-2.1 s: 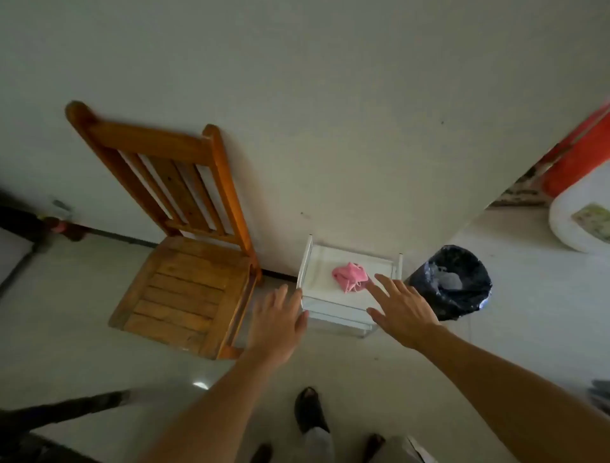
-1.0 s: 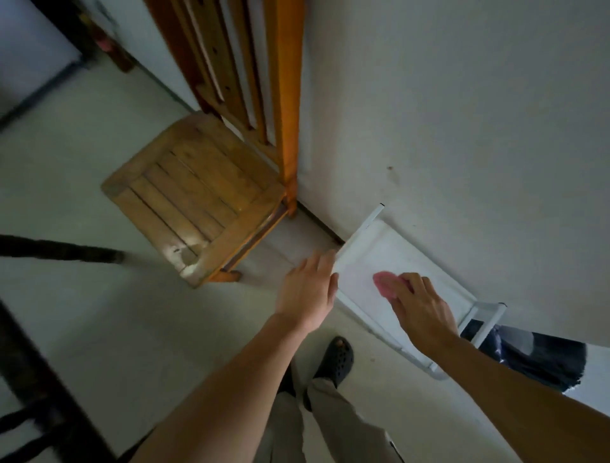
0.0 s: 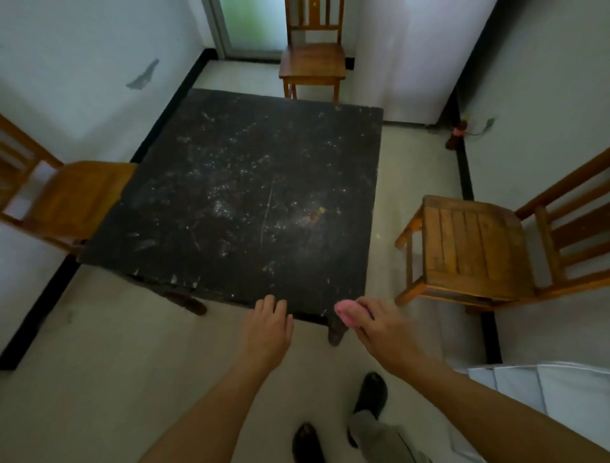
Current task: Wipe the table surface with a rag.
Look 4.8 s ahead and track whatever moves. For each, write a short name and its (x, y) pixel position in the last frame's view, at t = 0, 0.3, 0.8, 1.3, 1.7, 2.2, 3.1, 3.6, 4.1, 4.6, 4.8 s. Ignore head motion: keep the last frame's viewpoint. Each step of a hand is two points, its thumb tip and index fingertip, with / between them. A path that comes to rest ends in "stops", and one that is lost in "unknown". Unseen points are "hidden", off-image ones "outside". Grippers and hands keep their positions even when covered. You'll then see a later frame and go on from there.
pink rag: (349, 311) (336, 255) (317, 217) (291, 219) (286, 224) (257, 214) (214, 221) (190, 204) (171, 206) (145, 210) (123, 266)
left hand: (291, 313)/(286, 301) (283, 313)/(275, 297) (283, 316)/(275, 303) (275, 310)/(269, 302) (217, 283)/(205, 274) (207, 299)/(203, 283) (159, 279)/(148, 267) (153, 290)/(145, 266) (115, 269)/(106, 253) (88, 276)/(86, 250) (79, 279)/(83, 251)
right hand: (348, 322)/(345, 306) (340, 266)/(330, 251) (321, 222)/(314, 212) (300, 224)/(289, 213) (288, 231)/(278, 219) (255, 220)/(246, 211) (220, 228)/(210, 217) (196, 210)/(183, 204) (180, 211)/(165, 206) (146, 215)/(141, 205) (129, 273)/(117, 267)

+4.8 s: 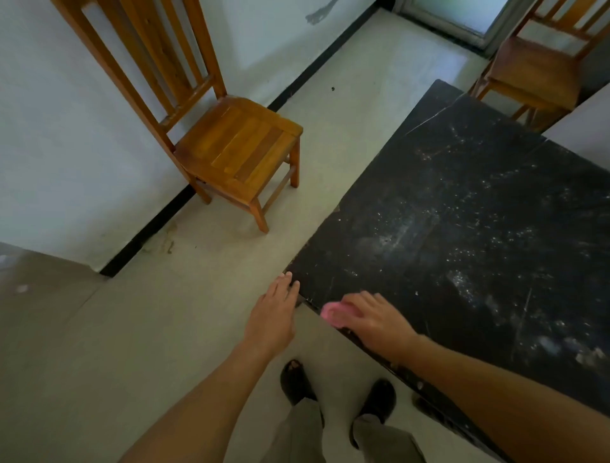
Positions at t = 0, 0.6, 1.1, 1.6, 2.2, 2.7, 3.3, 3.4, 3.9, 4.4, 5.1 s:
pink rag: (336, 313) (351, 231) (365, 230) outside (594, 328) (592, 316) (606, 336) outside (596, 363) (516, 277) (475, 286)
left hand: (286, 308)/(296, 273) (263, 307)/(266, 286) (292, 317)/(296, 298) (454, 361)/(446, 327) (468, 359)/(442, 333) (470, 361)/(441, 335) (407, 322)/(398, 299) (390, 303)/(380, 280) (388, 298)/(373, 274) (388, 297)/(372, 275) (389, 301)/(377, 280)
right hand: (345, 329)/(332, 314) (351, 245)/(347, 225) (370, 245)/(365, 225) outside (595, 338)/(589, 318) (595, 323)/(586, 305) outside outside (604, 361)/(609, 353) (515, 285)/(516, 267) (464, 292)/(471, 284)

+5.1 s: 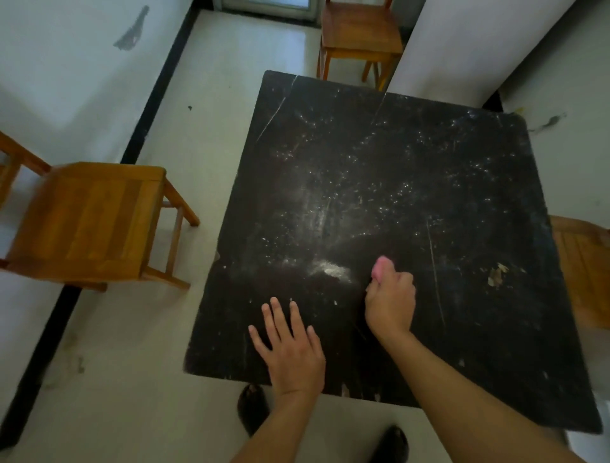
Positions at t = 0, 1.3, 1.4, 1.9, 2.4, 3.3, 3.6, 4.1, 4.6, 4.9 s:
pink rag: (381, 268) (269, 228) (291, 245) (202, 197) (198, 203) (212, 214) (218, 220) (362, 246) (569, 267) (419, 232)
left hand: (310, 330)/(293, 309) (224, 314)/(208, 289) (223, 313)/(207, 288) (216, 310)/(200, 291) (213, 308)/(195, 298) (210, 325)/(189, 321) (208, 323)/(192, 321) (241, 320)/(213, 311) (414, 308)/(390, 291) (411, 308)/(384, 293)
right hand: (375, 279)/(377, 267) (263, 219)/(266, 206) (290, 248)/(288, 227) (206, 199)/(190, 194) (210, 205)/(188, 206) (228, 219)/(201, 217) (235, 225)/(208, 222) (365, 247)/(354, 234) (573, 261)/(570, 259) (423, 238)/(414, 232)

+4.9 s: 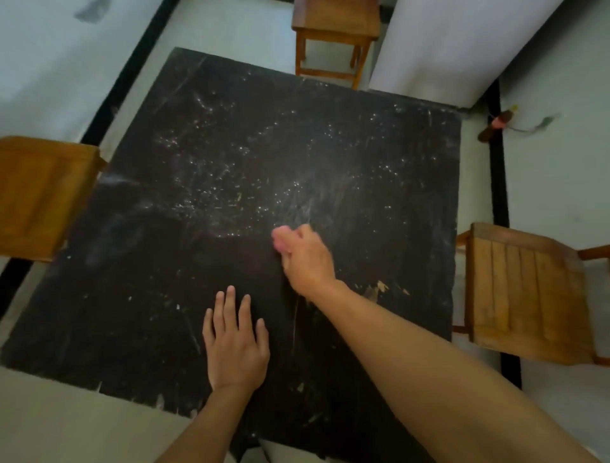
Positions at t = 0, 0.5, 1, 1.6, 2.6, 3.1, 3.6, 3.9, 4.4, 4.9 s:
pink rag: (282, 239) (336, 199) (269, 195) (256, 222) (194, 179) (142, 178) (92, 163) (100, 155) (270, 197) (216, 174)
left hand: (260, 321)/(244, 301) (259, 316)/(243, 301) (258, 313)/(245, 302) (257, 315)/(244, 302) (177, 291)/(143, 297) (176, 292)/(150, 300) (177, 294)/(154, 302) (177, 294)/(153, 302) (176, 292)/(144, 296) (175, 234)/(148, 246)
right hand: (285, 246)/(277, 237) (338, 211)/(325, 201) (273, 205)/(260, 192) (268, 229)/(246, 217) (211, 178)/(182, 182) (150, 176)/(125, 180) (105, 164)/(86, 166) (111, 156)/(93, 153) (290, 197)/(261, 205) (233, 168)/(211, 181)

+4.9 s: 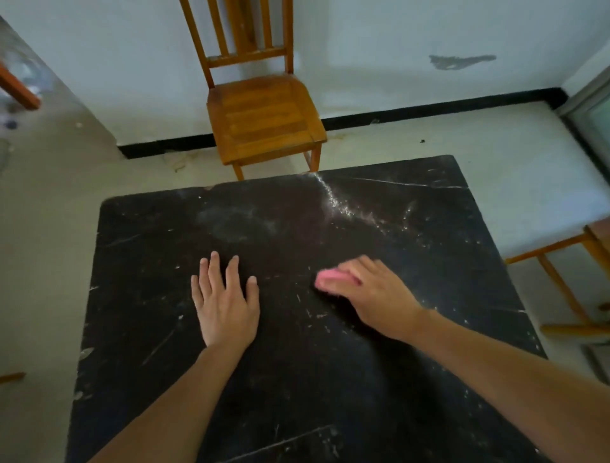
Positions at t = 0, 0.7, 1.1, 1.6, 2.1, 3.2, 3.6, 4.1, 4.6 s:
pink rag: (334, 280) (348, 146) (347, 145) (359, 218) outside outside (586, 412) (552, 384) (507, 400)
left hand: (251, 278)/(231, 257) (256, 276)/(233, 260) (255, 277)/(233, 261) (255, 276)/(232, 257) outside/(282, 423) outside (362, 462)/(340, 424) (366, 455)/(339, 422) (362, 454)/(337, 421)
right hand: (352, 292)/(322, 281) (353, 152)/(341, 142) (356, 154)/(348, 144) (367, 231)/(351, 209) outside outside (587, 425)/(567, 394) (571, 399)/(536, 377) (523, 417)/(487, 398)

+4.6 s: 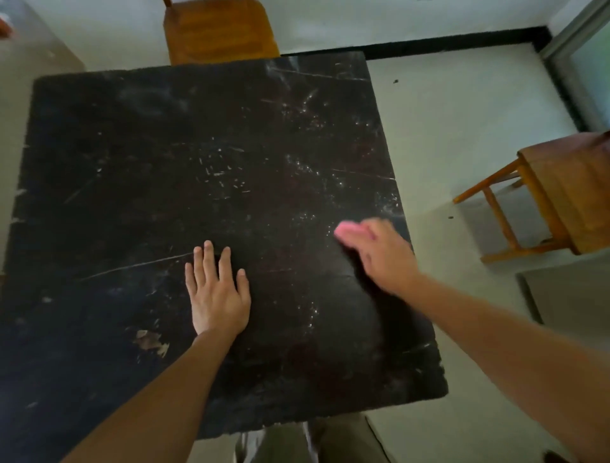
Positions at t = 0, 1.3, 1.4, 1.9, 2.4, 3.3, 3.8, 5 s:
pink rag: (351, 232) (262, 206) (268, 237) (330, 231) (377, 106) (316, 113) (313, 149) (262, 49)
left hand: (237, 271)/(222, 251) (235, 272)/(225, 255) (236, 274)/(227, 256) (262, 207)/(254, 188) (278, 207)/(266, 191) (277, 203)/(266, 191) (278, 206)/(267, 195) (222, 148)/(210, 140)
right hand: (359, 242)/(337, 232) (276, 217)/(250, 206) (281, 248)/(252, 238) (343, 246)/(320, 226) (388, 118)/(366, 101) (321, 121)/(299, 111) (312, 160)/(297, 157) (263, 56)/(258, 43)

